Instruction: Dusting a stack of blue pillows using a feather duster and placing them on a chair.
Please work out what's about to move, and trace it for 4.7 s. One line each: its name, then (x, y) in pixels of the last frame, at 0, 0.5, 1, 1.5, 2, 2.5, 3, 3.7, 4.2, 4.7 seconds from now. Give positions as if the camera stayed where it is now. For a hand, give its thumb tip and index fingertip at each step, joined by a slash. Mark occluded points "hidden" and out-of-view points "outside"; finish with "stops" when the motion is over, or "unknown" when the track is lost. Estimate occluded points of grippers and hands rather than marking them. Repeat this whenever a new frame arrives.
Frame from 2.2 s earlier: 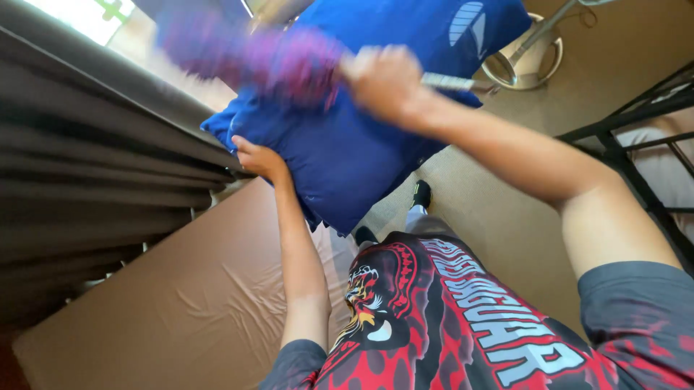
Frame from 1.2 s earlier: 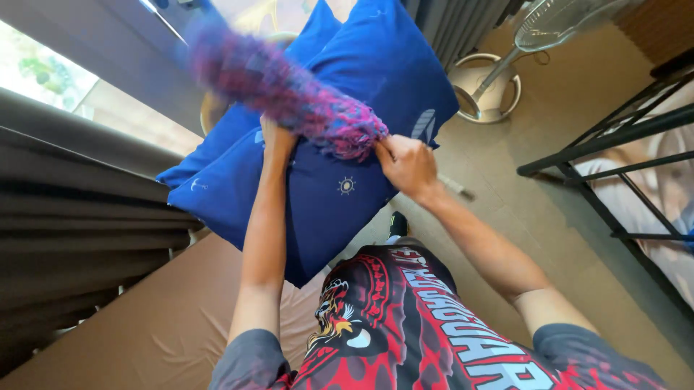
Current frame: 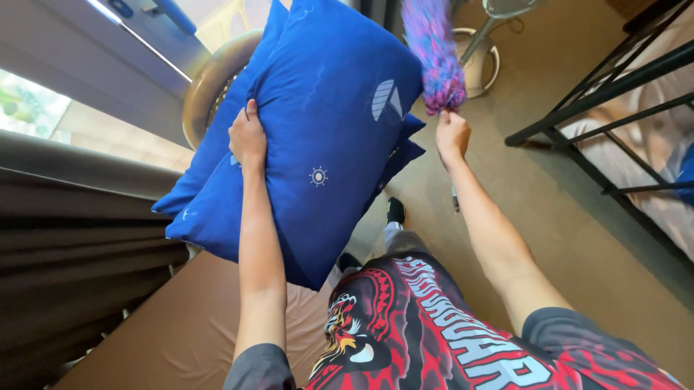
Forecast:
pink and purple feather duster: (439, 70) (444, 64) (432, 34) (420, 65) (278, 152) (286, 127) (386, 112) (265, 103) (260, 140) (290, 134)
blue sailboat pillow: (309, 141) (308, 142) (328, 132) (331, 145) (332, 118) (327, 177) (322, 167) (347, 146) (355, 122) (355, 127)
left hand: (252, 98)/(257, 118) (222, 109)/(250, 138) (243, 145)/(253, 140) (232, 104)/(223, 112) (235, 126)/(237, 117) (225, 145)/(242, 143) (232, 151)/(247, 145) (250, 201)/(233, 200) (251, 135)/(236, 141) (236, 154)/(234, 157)
right hand: (442, 114)/(440, 122) (417, 110)/(419, 128) (411, 74)/(417, 93) (408, 124)/(410, 117) (353, 157)/(364, 168) (367, 137)/(380, 146) (376, 153)/(381, 154) (314, 115)/(311, 107) (323, 146)/(319, 137) (361, 147)/(361, 152)

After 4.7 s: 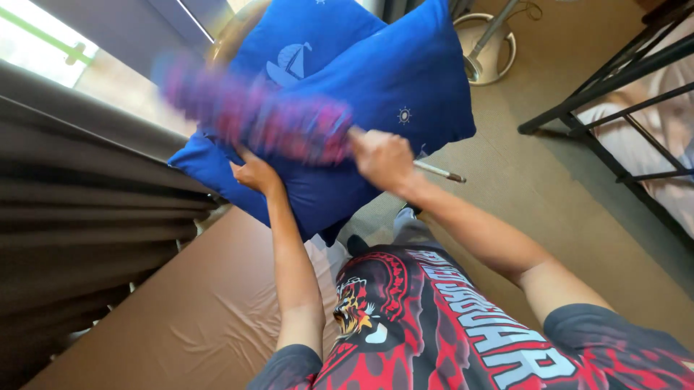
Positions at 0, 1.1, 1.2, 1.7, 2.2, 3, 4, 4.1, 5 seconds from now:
pink and purple feather duster: (293, 125) (507, 82) (488, 64) (490, 38) (494, 1) (414, 9) (221, 148) (285, 69) (421, 25)
blue sailboat pillow: (358, 114) (352, 136) (351, 141) (343, 95) (347, 83) (315, 93) (341, 81) (335, 94) (304, 111)
left hand: (237, 148)/(235, 152) (228, 160)/(232, 166) (227, 161)/(232, 166) (33, 200)/(74, 164) (238, 128)/(211, 135) (226, 144)/(212, 160) (236, 153)/(223, 161) (236, 151)/(223, 158) (275, 101)/(243, 87)
right hand: (367, 134)/(367, 140) (495, 99)/(503, 106) (485, 92)/(497, 100) (487, 8)/(500, 2) (495, 38)/(497, 38) (420, 42)/(422, 51) (297, 160)/(296, 154) (351, 98)/(357, 102) (424, 51)/(424, 60)

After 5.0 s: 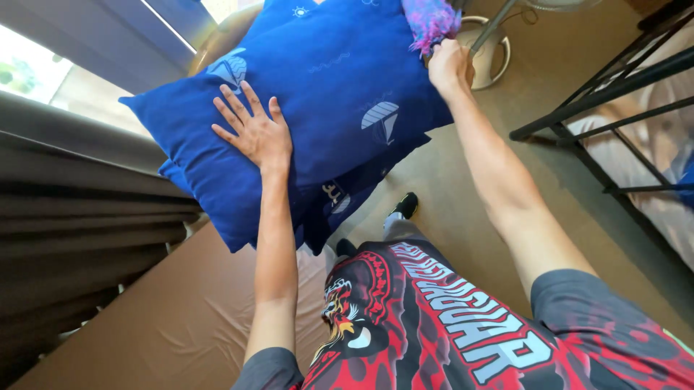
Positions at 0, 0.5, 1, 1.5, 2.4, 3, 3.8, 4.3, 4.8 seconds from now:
pink and purple feather duster: (432, 24) (412, 60) (303, 108) (244, 167) (439, 86) (443, 89) (561, 104) outside (693, 385)
blue sailboat pillow: (304, 108) (310, 96) (325, 87) (334, 98) (292, 121) (290, 112) (403, 116) outside outside
left hand: (275, 97)/(243, 82) (262, 89)/(236, 74) (268, 85)/(250, 70) (234, 166)/(226, 159) (302, 103)/(280, 77) (274, 106)/(238, 85) (248, 112)/(254, 117) (597, 187)/(579, 189) outside
right hand: (432, 51)/(432, 60) (430, 108)/(424, 110) (356, 154)/(351, 151) (306, 197)/(304, 189) (436, 123)/(431, 127) (437, 131)/(436, 136) (522, 127)/(511, 140) outside/(654, 315) outside

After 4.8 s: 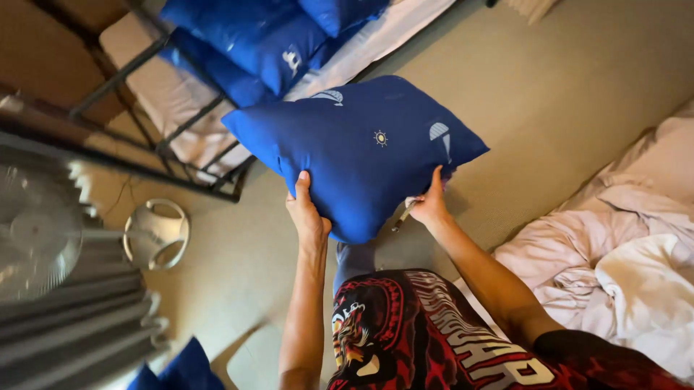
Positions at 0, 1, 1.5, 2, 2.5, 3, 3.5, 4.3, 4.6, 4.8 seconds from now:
pink and purple feather duster: (418, 200) (464, 117) outside (412, 23) (376, 98) (312, 226) outside outside outside outside
blue sailboat pillow: (363, 146) (357, 55) outside outside outside hidden hidden hidden hidden hidden
left hand: (302, 171)/(303, 174) (293, 32)/(291, 37) outside (345, 68)/(346, 71) (337, 159)/(341, 159) (308, 318)/(312, 315) outside outside outside outside
right hand: (442, 162)/(424, 181) (427, 109)/(428, 112) (395, 8)/(403, 13) (401, 46)/(403, 54) (367, 133)/(368, 136) (311, 262)/(316, 266) outside outside outside outside

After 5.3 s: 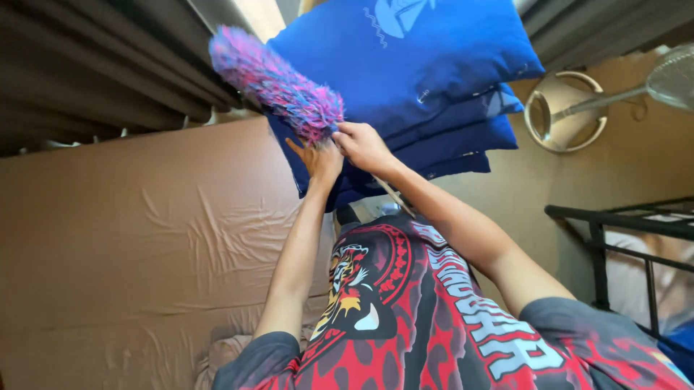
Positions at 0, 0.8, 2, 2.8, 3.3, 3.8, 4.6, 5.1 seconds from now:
pink and purple feather duster: (298, 100) (345, 83) (417, 56) (346, 103) (470, 45) (405, 35) (393, 74) (388, 87)
blue sailboat and anchor pillow: (396, 65) (366, 81) (367, 107) (391, 106) (357, 105) (340, 108) (325, 124) (314, 96)
left hand: (344, 134)/(314, 119) (266, 119)/(260, 134) (257, 61)/(251, 86) (246, 115)/(250, 112) (312, 40)/(302, 32) (325, 34)/(310, 44) (308, 70)/(292, 47) (302, 103)/(279, 90)
right hand: (343, 131)/(339, 129) (389, 145)/(388, 139) (421, 107)/(416, 112) (395, 148)/(387, 138) (460, 104)/(453, 105) (429, 91)/(423, 97) (424, 127)/(418, 126) (402, 142)/(397, 130)

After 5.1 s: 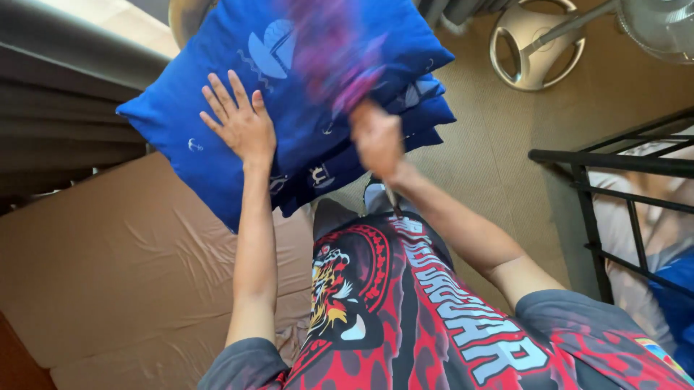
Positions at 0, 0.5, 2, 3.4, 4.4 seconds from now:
pink and purple feather duster: (338, 65) (464, 57) (440, 80) (164, 201) (371, 95)
blue sailboat and anchor pillow: (276, 92) (276, 92) (276, 92) (276, 92) (234, 95)
left hand: (261, 95)/(235, 86) (279, 72)/(254, 52) (303, 94)/(277, 67) (227, 164)/(236, 166) (229, 180)/(205, 160)
right hand: (364, 121)/(356, 110) (444, 85)/(435, 91) (416, 105)/(410, 106) (207, 200)/(219, 201) (331, 76)/(338, 94)

